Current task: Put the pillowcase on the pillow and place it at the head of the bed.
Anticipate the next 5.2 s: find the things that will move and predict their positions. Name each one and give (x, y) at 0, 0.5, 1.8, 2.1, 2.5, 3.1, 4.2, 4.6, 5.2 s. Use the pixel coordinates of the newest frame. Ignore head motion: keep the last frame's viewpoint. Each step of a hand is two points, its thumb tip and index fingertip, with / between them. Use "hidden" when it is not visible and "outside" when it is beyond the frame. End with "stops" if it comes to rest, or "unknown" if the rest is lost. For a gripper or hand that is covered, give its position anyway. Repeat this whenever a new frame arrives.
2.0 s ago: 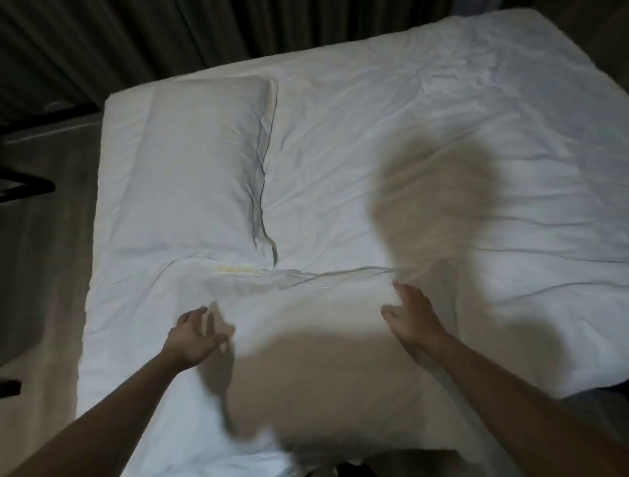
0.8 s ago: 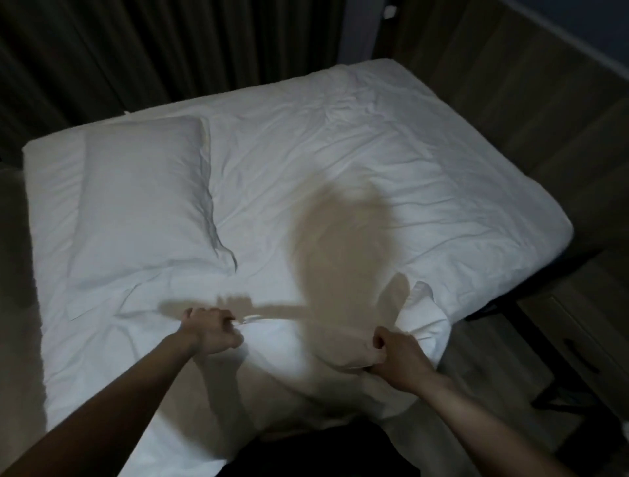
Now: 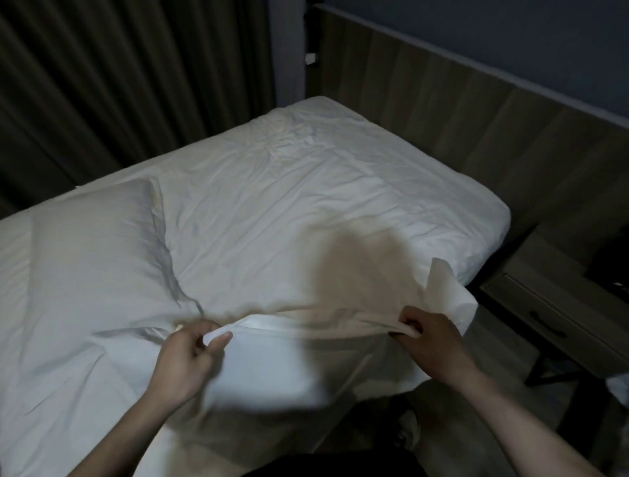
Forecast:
white pillow with gold lettering: (300, 359) (424, 285) (520, 170) (522, 166) (520, 165) (524, 172) (532, 169) (538, 170) (528, 174)
left hand: (229, 332)/(219, 347) (378, 232)/(376, 238) (500, 118)/(497, 119) (502, 116)/(498, 119) (501, 118)/(496, 120) (513, 119)/(507, 120) (499, 91)/(497, 90) (505, 92)/(499, 93) (501, 122)/(484, 112)
right hand: (390, 331)/(406, 337) (523, 273)/(535, 287) (598, 163)/(605, 174) (587, 159)/(599, 165) (579, 150)/(585, 156) (587, 156)/(588, 163) outside/(626, 160) outside (620, 173)/outside

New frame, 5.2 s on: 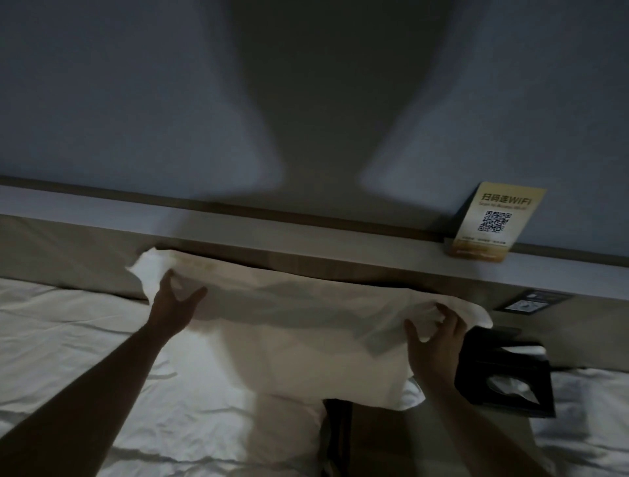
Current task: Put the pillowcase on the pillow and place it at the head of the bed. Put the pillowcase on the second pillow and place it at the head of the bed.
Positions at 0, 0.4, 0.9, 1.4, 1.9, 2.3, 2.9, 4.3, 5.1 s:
white pillow with gold lettering: (300, 334) (307, 338) outside stops
left hand: (207, 290)/(173, 273) (229, 283)/(186, 262) outside outside unknown
right hand: (405, 322)/(437, 307) (407, 313)/(434, 294) (366, 456)/(364, 426) outside outside unknown

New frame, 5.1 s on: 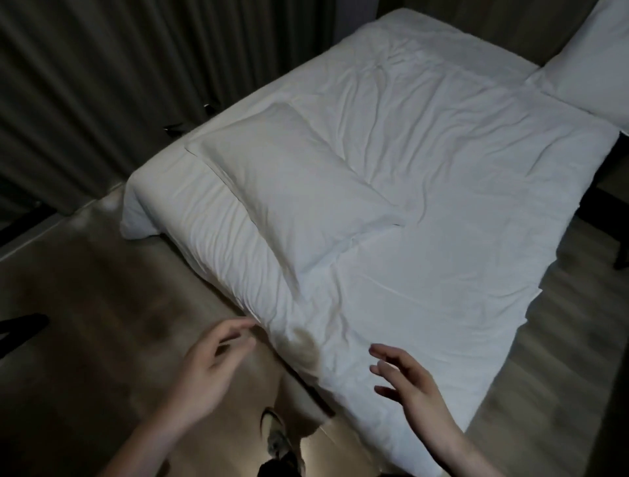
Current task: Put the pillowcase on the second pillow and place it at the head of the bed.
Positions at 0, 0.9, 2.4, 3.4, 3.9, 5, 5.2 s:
white pillow with gold lettering: (293, 192) (293, 192) (280, 167) (237, 199) (214, 178) (108, 105) (99, 71)
left hand: (245, 341)/(251, 328) (159, 219)/(166, 212) (227, 125)/(217, 125) (204, 153)/(196, 151) (187, 133)/(192, 128) (83, 30)/(69, 29) outside
right hand: (374, 367)/(366, 354) (283, 241)/(281, 231) (304, 217)/(293, 227) (285, 179)/(303, 191) (239, 165)/(246, 180) (142, 99)/(131, 106) (136, 78)/(126, 84)

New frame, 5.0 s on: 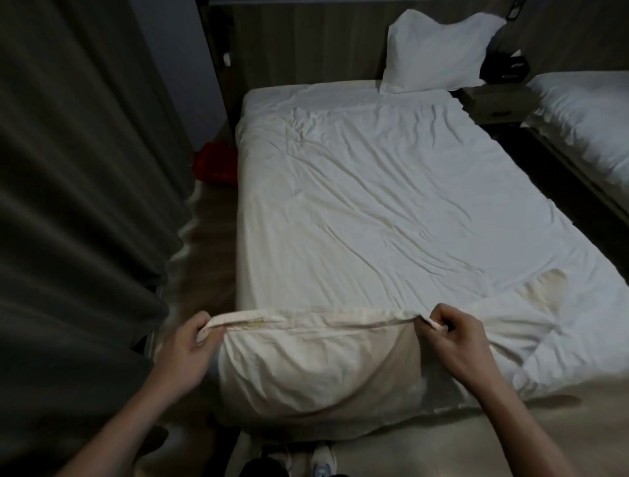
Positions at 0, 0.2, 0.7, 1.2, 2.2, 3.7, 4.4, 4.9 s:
white pillow with gold lettering: (339, 369) (296, 346) (155, 292) (122, 239) (173, 118) (215, 38) (222, 37) (240, 66)
left hand: (221, 324)/(205, 340) (169, 303)/(155, 323) (57, 246)/(38, 262) (53, 174)/(34, 184) (116, 84)/(103, 88) (183, 15)/(173, 18) (196, 23)/(191, 25) (216, 46)/(214, 50)
right hand: (416, 320)/(437, 336) (380, 308)/(403, 323) (263, 266)/(275, 282) (228, 238)/(230, 253) (237, 111)/(244, 119) (261, 35)/(264, 38) (265, 28)/(267, 29) (270, 58)/(272, 61)

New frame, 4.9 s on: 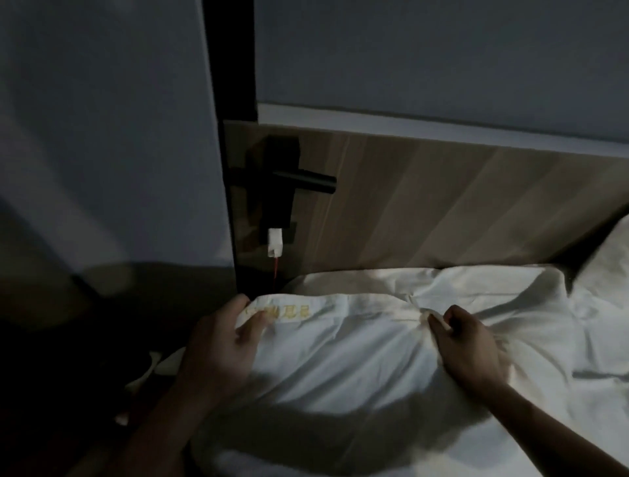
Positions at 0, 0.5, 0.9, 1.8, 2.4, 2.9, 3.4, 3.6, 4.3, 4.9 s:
white pillow with gold lettering: (354, 384) (347, 349) (377, 300) (430, 249) (425, 236) (419, 237) (413, 235) (415, 232) stops
left hand: (270, 307)/(260, 324) (314, 317)/(304, 327) (406, 260)/(368, 268) (432, 178)/(418, 183) (414, 147)/(405, 144) (411, 148)/(402, 149) (417, 146)/(404, 143) (416, 146)/(403, 144) (414, 151)/(414, 148) (415, 144)/(408, 139)
right hand: (433, 313)/(448, 336) (452, 310)/(464, 329) (589, 255)/(590, 281) (571, 194)/(564, 202) (567, 179)/(557, 178) (570, 202)/(568, 194) (604, 183)/(594, 187) (618, 169)/(608, 168) (602, 191)/(613, 183) (558, 195)/(583, 185)

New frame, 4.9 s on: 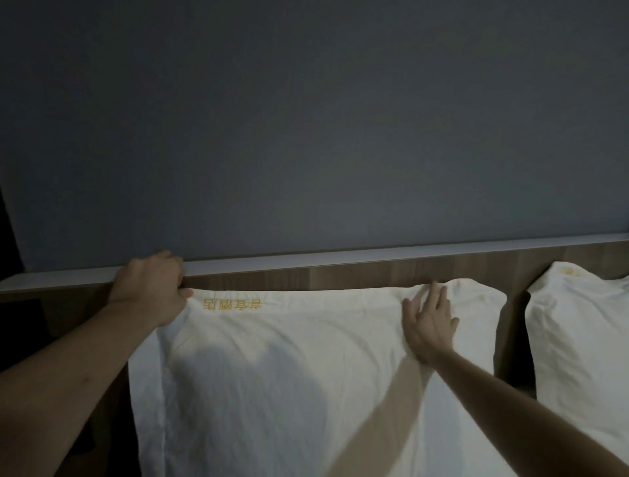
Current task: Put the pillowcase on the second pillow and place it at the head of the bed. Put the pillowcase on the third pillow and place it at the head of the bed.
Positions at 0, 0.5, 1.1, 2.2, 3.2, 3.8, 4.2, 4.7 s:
white pillow with gold lettering: (314, 384) (370, 403) stops
left hand: (192, 284)/(179, 280) outside/(218, 420) outside unknown
right hand: (406, 303)/(429, 287) (316, 442)/(333, 398) outside unknown

